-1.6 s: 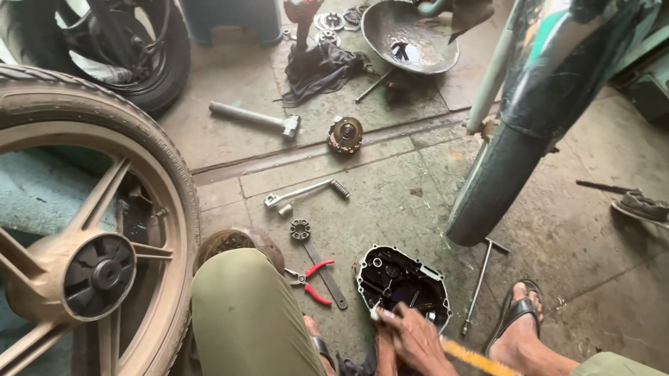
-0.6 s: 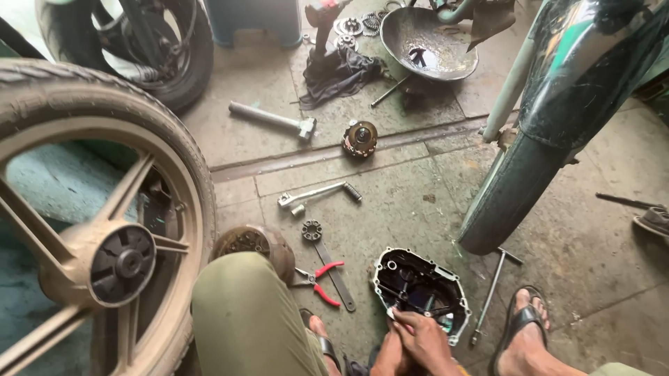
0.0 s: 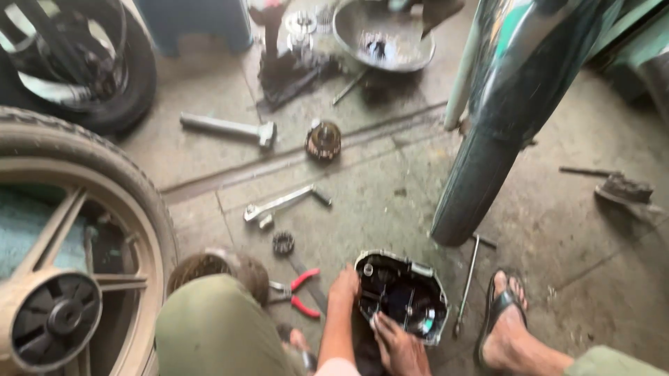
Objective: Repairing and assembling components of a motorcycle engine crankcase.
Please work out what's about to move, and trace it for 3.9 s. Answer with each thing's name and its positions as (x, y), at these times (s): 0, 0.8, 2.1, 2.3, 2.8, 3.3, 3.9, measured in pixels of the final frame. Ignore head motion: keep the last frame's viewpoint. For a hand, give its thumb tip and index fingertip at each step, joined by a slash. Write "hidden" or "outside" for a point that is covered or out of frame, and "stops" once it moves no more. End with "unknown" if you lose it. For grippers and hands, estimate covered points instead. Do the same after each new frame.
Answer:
left hand: (356, 281)/(347, 271) (348, 282)/(342, 272) stops
right hand: (377, 340)/(372, 318) (362, 330)/(357, 314) (358, 329)/(358, 315) (355, 322)/(354, 311) (355, 322)/(352, 304) (354, 325)/(352, 309) (354, 320)/(350, 301)

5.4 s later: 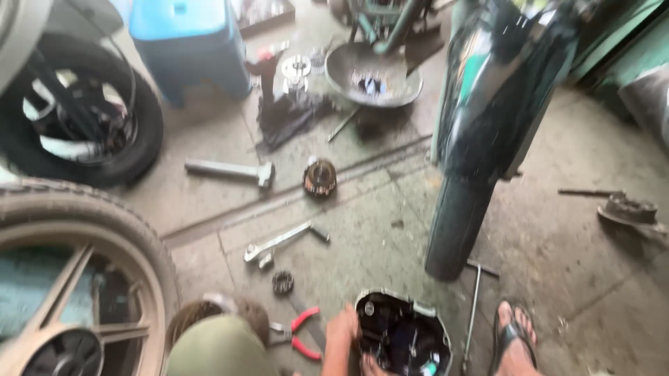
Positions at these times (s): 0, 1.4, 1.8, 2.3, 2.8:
right hand: (363, 351)/(360, 330) outside/(355, 357) (360, 345)/(357, 327) (427, 306)/(433, 313) (467, 297)/(486, 294)

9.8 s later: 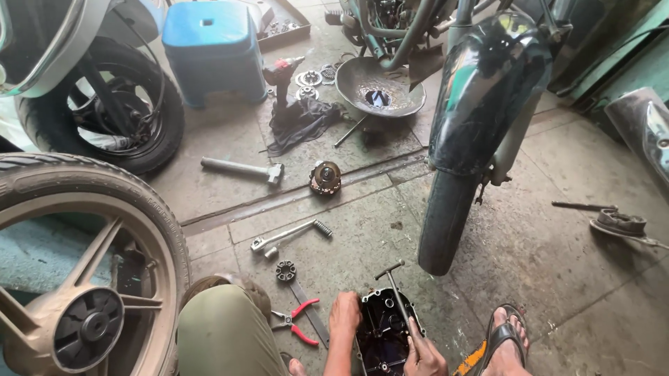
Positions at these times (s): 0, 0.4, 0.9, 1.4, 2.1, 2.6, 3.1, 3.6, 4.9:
black oily crankcase cover: (388, 333) (385, 336) (387, 341) (387, 343) (392, 344) stops
steel T-handle socket wrench: (401, 304) (404, 305) (406, 303) (393, 317) (381, 321) (378, 328) (389, 325) (379, 326) (389, 324)
left hand: (351, 306)/(354, 305) (354, 305)/(354, 306) (337, 304)/(342, 299) (351, 311)/(346, 305) (357, 341)/(353, 335) stops
right hand: (411, 341)/(412, 319) (413, 343)/(415, 319) (415, 340)/(417, 317) (406, 352)/(405, 327) (409, 367)/(393, 330) (407, 373)/(389, 339) (415, 363)/(400, 340) (406, 362)/(395, 341) (411, 359)/(403, 339)

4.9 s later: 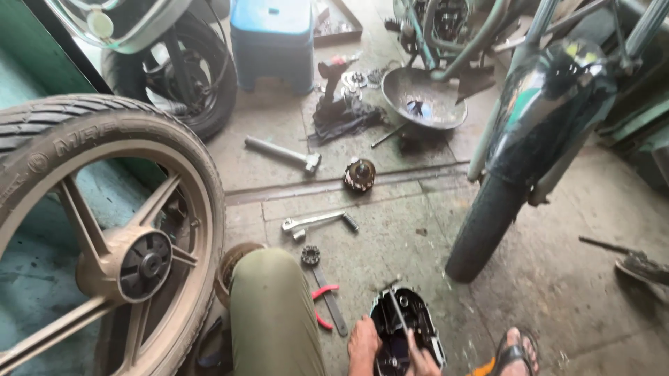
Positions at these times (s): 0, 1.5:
right hand: (417, 352)/(412, 331) (420, 373)/(406, 336)

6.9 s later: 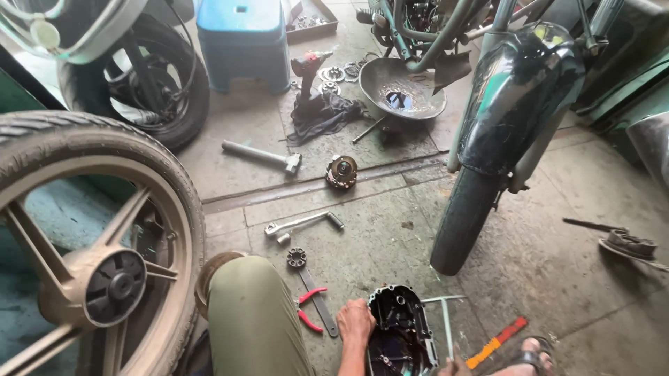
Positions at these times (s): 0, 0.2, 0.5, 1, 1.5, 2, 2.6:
steel T-handle socket wrench: hidden (455, 329) (452, 325) (465, 329) (459, 322) (389, 324) (390, 323)
left hand: (366, 309)/(364, 312) (361, 308)/(362, 313) (347, 305)/(338, 285) (362, 308)/(359, 303) (359, 310)/(352, 302) (368, 329)/(358, 316) (364, 331)/(360, 324)

